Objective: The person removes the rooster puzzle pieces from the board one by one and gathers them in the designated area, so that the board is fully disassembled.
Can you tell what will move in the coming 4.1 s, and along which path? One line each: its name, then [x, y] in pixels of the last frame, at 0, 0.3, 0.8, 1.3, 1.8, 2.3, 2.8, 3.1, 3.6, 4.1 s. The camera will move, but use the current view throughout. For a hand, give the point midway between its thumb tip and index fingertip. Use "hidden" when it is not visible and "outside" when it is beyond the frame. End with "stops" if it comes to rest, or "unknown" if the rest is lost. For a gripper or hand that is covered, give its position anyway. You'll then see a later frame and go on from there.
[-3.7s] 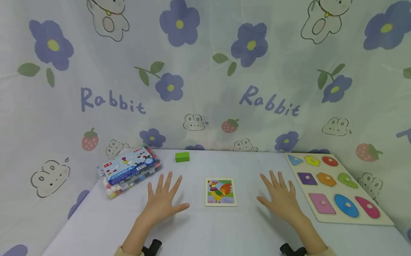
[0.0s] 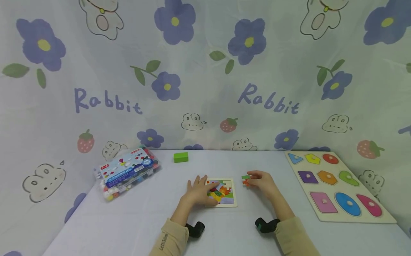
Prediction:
green and orange corner puzzle piece: [246, 180] [251, 180] [265, 178] [274, 177] [280, 179] [282, 181] stops
right hand: [245, 179] [252, 179] [266, 176] [276, 177] [282, 179] [285, 180] [268, 172] [259, 171] [246, 175] [233, 180]

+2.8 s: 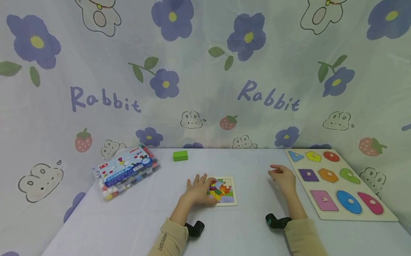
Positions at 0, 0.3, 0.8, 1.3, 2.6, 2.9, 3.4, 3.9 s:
light blue edge puzzle piece: [220, 182] [220, 182] [220, 182] [220, 182] [219, 182] [221, 180] [232, 176] [244, 173]
right hand: [269, 170] [260, 170] [246, 174] [232, 179] [219, 185] [220, 180] [233, 177] [246, 174]

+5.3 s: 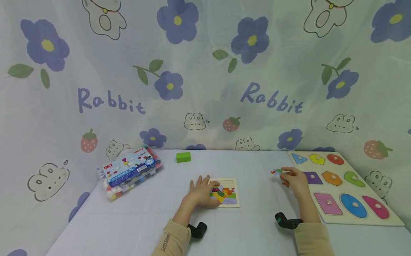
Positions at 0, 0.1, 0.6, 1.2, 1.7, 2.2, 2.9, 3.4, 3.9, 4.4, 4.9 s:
light blue edge puzzle piece: [277, 172] [276, 175] [274, 181] stops
rooster head puzzle piece: [214, 184] [214, 184] [214, 184] [214, 184] [214, 184] [214, 184] [214, 184] [214, 184] [214, 184] [214, 182] [222, 179]
right hand: [279, 173] [279, 176] [278, 180] [274, 175] [261, 172] [247, 171] [229, 178] [219, 182] [213, 191] [211, 185] [220, 179]

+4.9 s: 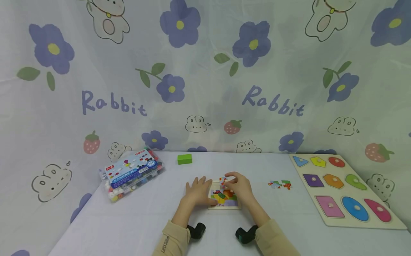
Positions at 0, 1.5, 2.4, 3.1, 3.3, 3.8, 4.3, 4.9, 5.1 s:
rooster head puzzle piece: [223, 181] [258, 176] [262, 185] stops
right hand: [221, 181] [259, 175] [264, 183] [262, 181] [258, 180] [248, 181] [236, 190] [230, 197] [230, 199]

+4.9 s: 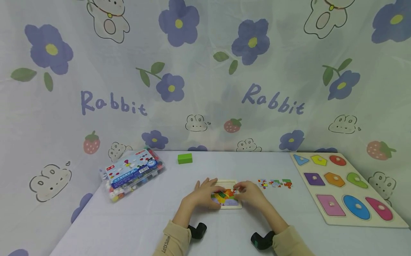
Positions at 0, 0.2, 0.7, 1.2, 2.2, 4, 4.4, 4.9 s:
orange rooster tail puzzle piece: [231, 193] [231, 193] [232, 192] [236, 186] [256, 185] [287, 182] [289, 186] [291, 191]
right hand: [231, 195] [231, 197] [231, 193] [236, 188] [256, 186] [289, 181] [292, 187] [294, 191]

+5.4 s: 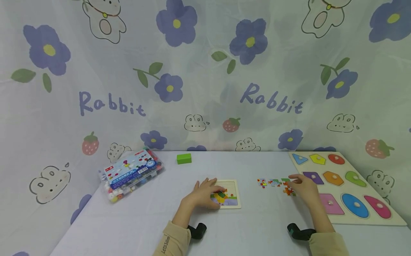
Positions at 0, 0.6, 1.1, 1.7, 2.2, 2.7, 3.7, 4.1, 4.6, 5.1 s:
green rooster wing puzzle piece: [222, 194] [222, 194] [222, 194] [222, 194] [222, 194] [222, 193] [233, 188] [247, 185] [264, 183] [273, 182]
right hand: [288, 182] [268, 178] [251, 181] [235, 184] [227, 186] [219, 195] [232, 184] [245, 180] [264, 178] [274, 177]

